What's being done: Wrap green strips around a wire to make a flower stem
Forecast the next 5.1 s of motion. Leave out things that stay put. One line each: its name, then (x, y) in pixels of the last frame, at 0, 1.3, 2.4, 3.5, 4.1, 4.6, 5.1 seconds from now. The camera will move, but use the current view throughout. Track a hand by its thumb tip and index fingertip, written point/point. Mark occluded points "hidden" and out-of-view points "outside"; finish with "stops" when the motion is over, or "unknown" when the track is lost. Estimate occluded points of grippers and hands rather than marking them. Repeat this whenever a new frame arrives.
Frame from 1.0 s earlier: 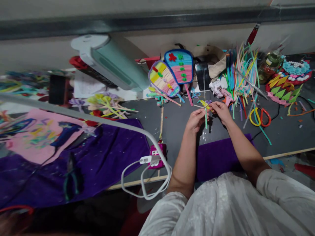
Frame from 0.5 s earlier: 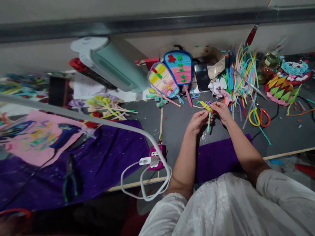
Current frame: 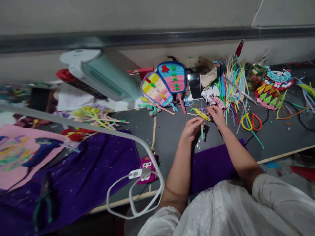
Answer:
long light green pipe cleaner: hidden hidden (228, 107) (223, 117) (211, 126) (213, 99) (217, 100)
left hand: (204, 121)/(204, 121) (198, 115)/(199, 114) (197, 116)/(197, 114) (196, 115)/(197, 114) (197, 115)/(197, 113) (194, 114)/(194, 111) (201, 116)/(201, 112)
right hand: (207, 108)/(207, 110) (207, 111)/(207, 112) (227, 119)/(227, 117) (219, 116)/(219, 118) (205, 133)/(203, 133) (224, 120)/(222, 118) (211, 105)/(218, 102)

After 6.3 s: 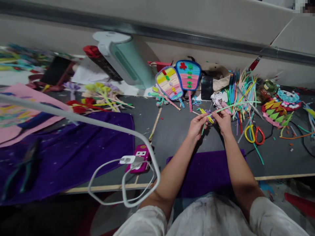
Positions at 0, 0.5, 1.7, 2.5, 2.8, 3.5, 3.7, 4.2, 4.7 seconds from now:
long light green pipe cleaner: (231, 106) (232, 106) (234, 106) (234, 106) (234, 106) (234, 106) (233, 105) (217, 101) (229, 104)
left hand: (209, 118)/(208, 115) (206, 116)/(206, 116) (204, 117)/(203, 115) (206, 119)/(205, 117) (206, 119)/(206, 117) (209, 121)/(209, 119) (212, 123)/(212, 121) (216, 131)/(216, 130) (214, 123)/(213, 122)
right hand: (213, 112)/(214, 114) (212, 113)/(214, 113) (210, 114)/(211, 115) (210, 114)/(211, 115) (212, 113)/(212, 113) (213, 113)/(214, 113) (213, 113)/(214, 113) (212, 123)/(210, 119) (217, 110)/(217, 108)

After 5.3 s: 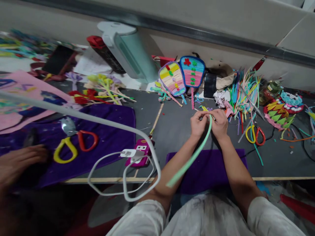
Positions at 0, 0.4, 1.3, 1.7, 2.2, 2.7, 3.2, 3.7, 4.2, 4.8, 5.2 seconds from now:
long light green pipe cleaner: (197, 155) (228, 145) (239, 116) (237, 116) (246, 121) (245, 123) (243, 124) (244, 128) (245, 127) (243, 132) (244, 123)
left hand: (209, 115)/(209, 115) (205, 114)/(204, 111) (209, 114)/(206, 112) (207, 118)/(206, 113) (209, 117)/(208, 115) (210, 117)/(210, 116) stops

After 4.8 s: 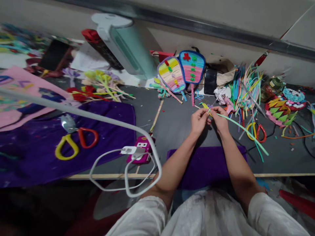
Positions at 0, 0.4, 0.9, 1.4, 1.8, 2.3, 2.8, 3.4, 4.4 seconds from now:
long light green pipe cleaner: (244, 129) (245, 120) (244, 129) (244, 124) (247, 123) (244, 129) (244, 129) (246, 120) (247, 124)

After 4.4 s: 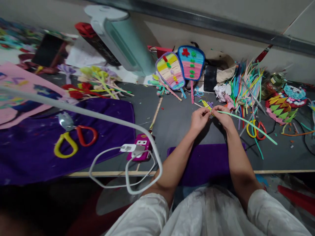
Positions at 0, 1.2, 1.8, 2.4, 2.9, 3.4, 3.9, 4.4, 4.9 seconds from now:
long light green pipe cleaner: (247, 121) (248, 109) (237, 100) (233, 97) (240, 102) (232, 138) (245, 120) (243, 110) (239, 110)
left hand: (211, 113)/(211, 115) (215, 116)/(211, 117) (213, 113)/(210, 114) (212, 113)/(212, 115) (214, 114)/(211, 113) (211, 113)/(210, 112) (211, 111)/(210, 111) (208, 110)/(206, 110) (206, 108)/(204, 108)
right hand: (212, 111)/(212, 113) (212, 112)/(213, 113) (212, 108)/(212, 111) (213, 108)/(214, 111) (212, 108)/(211, 110) (209, 111)/(207, 111) (211, 108)/(211, 110) (208, 111)/(208, 113) (208, 110)/(207, 109)

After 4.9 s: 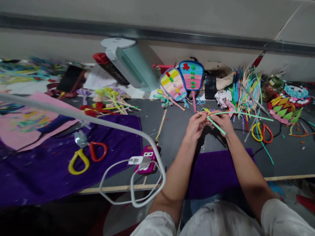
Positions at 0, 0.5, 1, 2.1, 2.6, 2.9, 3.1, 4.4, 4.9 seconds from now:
long light green pipe cleaner: (241, 113) (238, 118) (234, 138) (241, 125) (236, 111) (246, 120) (246, 126) (243, 125) (235, 110)

